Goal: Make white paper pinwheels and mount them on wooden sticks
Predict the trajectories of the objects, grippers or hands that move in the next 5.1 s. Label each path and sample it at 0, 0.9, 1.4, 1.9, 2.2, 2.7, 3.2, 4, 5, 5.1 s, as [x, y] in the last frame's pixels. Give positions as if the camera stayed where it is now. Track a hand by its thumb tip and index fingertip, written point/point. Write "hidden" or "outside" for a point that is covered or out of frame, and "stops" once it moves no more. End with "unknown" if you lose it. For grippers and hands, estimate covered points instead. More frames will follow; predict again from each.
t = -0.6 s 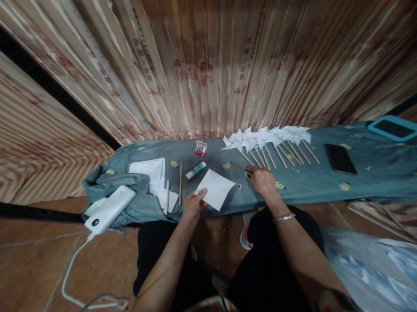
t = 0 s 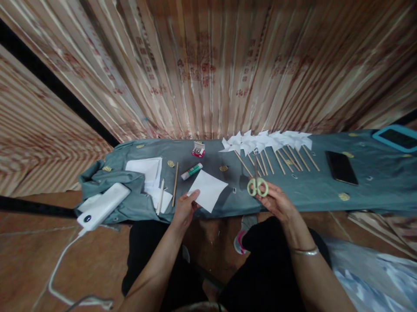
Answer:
white paper square: [207, 191] [201, 174] [206, 178] [209, 178] stops
green-handled scissors: [257, 181] [228, 202] [218, 213] [218, 209] [217, 207] stops
left hand: [202, 190]/[200, 191] [196, 176]/[193, 177] [200, 179]/[196, 178] [202, 179]/[198, 178] stops
right hand: [257, 188]/[253, 183] [231, 205]/[227, 199] [220, 220]/[214, 214] [219, 216]/[215, 210] [218, 215]/[214, 210] [218, 214]/[214, 209] [218, 214]/[214, 209] [217, 214]/[214, 210] [217, 210]/[214, 208] [217, 210]/[215, 208]

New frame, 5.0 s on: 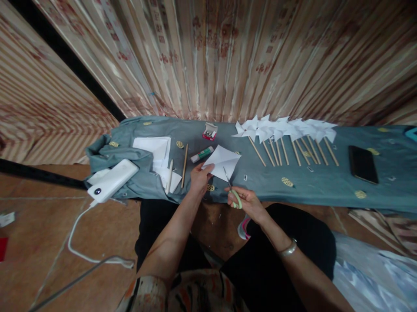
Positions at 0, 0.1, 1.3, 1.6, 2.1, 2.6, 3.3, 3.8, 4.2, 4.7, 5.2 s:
white paper square: [222, 163] [222, 163] [224, 164] [224, 164] [224, 164] [215, 158] [229, 167] [223, 159] [218, 157] [208, 154] [213, 157]
green-handled scissors: [232, 190] [232, 190] [232, 189] [233, 189] [233, 189] [254, 190] [251, 165] [246, 161] [239, 163] [234, 191] [230, 186]
left hand: [217, 163]/[211, 163] [216, 164]/[210, 163] [218, 165]/[213, 164] [218, 165]/[213, 164] [218, 165]/[213, 164] [211, 162]/[208, 160] [215, 163]/[218, 161] [225, 167]/[221, 165] [220, 163]/[215, 163] [213, 159]/[208, 158] [215, 162]/[212, 161]
right hand: [229, 194]/[224, 192] [228, 195]/[224, 192] [228, 193]/[224, 191] [228, 194]/[225, 192] [228, 193]/[225, 192] [255, 193]/[244, 193] [238, 171]/[242, 164] [234, 162]/[237, 159] [228, 167]/[231, 166] [229, 198]/[228, 198] [224, 191]/[223, 195]

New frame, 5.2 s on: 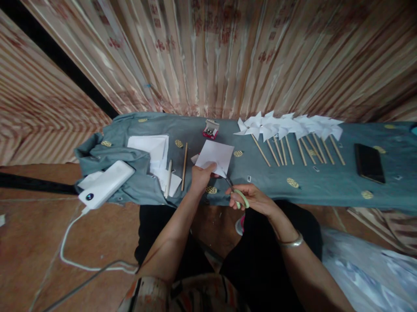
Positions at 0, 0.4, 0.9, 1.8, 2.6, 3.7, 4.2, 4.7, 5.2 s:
right hand: [229, 196]/[227, 198] [228, 196]/[226, 199] [229, 197]/[226, 199] [228, 197]/[226, 198] [225, 192]/[223, 193] [223, 191]/[224, 192] [222, 190]/[223, 191] [221, 191]/[224, 193] [226, 195]/[225, 192]

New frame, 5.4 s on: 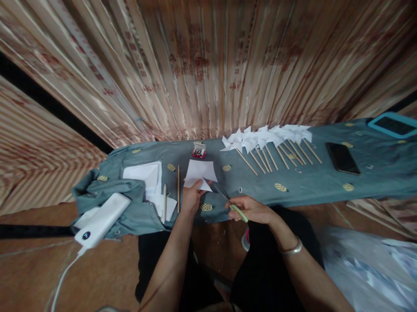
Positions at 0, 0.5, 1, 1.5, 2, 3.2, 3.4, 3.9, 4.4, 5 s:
white paper square: [200, 174] [223, 193] [218, 172] [206, 176] [208, 176] [210, 177] stops
green-handled scissors: [231, 204] [241, 180] [239, 175] [234, 182] [236, 205] [232, 204] stops
left hand: [204, 180]/[199, 175] [219, 199]/[216, 195] [214, 189]/[215, 187] [199, 177]/[202, 175] [201, 176]/[203, 176] [204, 177]/[206, 178] stops
right hand: [228, 218]/[227, 213] [232, 188]/[232, 182] [227, 177]/[231, 174] [226, 181]/[224, 184] [231, 211]/[233, 219] [225, 209]/[229, 216] [225, 209]/[230, 216] [225, 210]/[226, 214] [225, 209]/[227, 214] [222, 210]/[226, 212]

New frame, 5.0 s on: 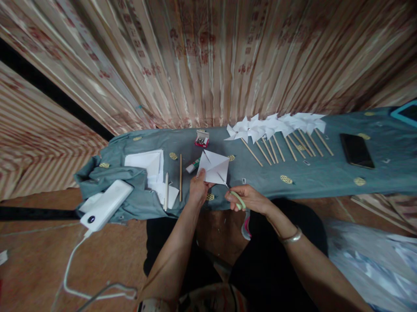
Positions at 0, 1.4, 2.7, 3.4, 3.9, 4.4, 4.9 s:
white paper square: [214, 167] [214, 168] [214, 168] [214, 168] [221, 175] [232, 185] [225, 170]
green-handled scissors: [232, 192] [230, 190] [230, 191] [230, 193] [260, 174] [251, 175] [246, 169]
left hand: [206, 167]/[209, 169] [208, 167]/[209, 172] [208, 168]/[209, 173] [207, 168]/[208, 169] [214, 171]/[214, 177] [222, 174]/[222, 181] [232, 178]/[226, 173]
right hand: [224, 200]/[228, 202] [222, 198]/[226, 200] [221, 198]/[226, 200] [222, 200]/[224, 200] [249, 178]/[250, 176] [242, 186]/[242, 175] [234, 172]/[236, 168]

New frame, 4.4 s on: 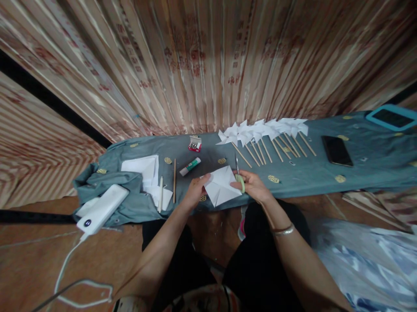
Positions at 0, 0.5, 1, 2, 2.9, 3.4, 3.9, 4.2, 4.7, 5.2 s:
white paper square: [222, 185] [214, 172] [204, 169] [206, 171] stops
green-handled scissors: [238, 175] [234, 170] [233, 195] [226, 195] [227, 194] [226, 193] stops
left hand: [211, 175]/[212, 183] [221, 179]/[216, 175] [209, 175]/[205, 175] [210, 177]/[208, 180] [210, 177]/[208, 180] [211, 178]/[208, 182] stops
right hand: [230, 185]/[230, 176] [222, 173]/[225, 170] [227, 197]/[228, 203] [220, 197]/[222, 205] [220, 201]/[222, 204] [218, 200]/[220, 203] stops

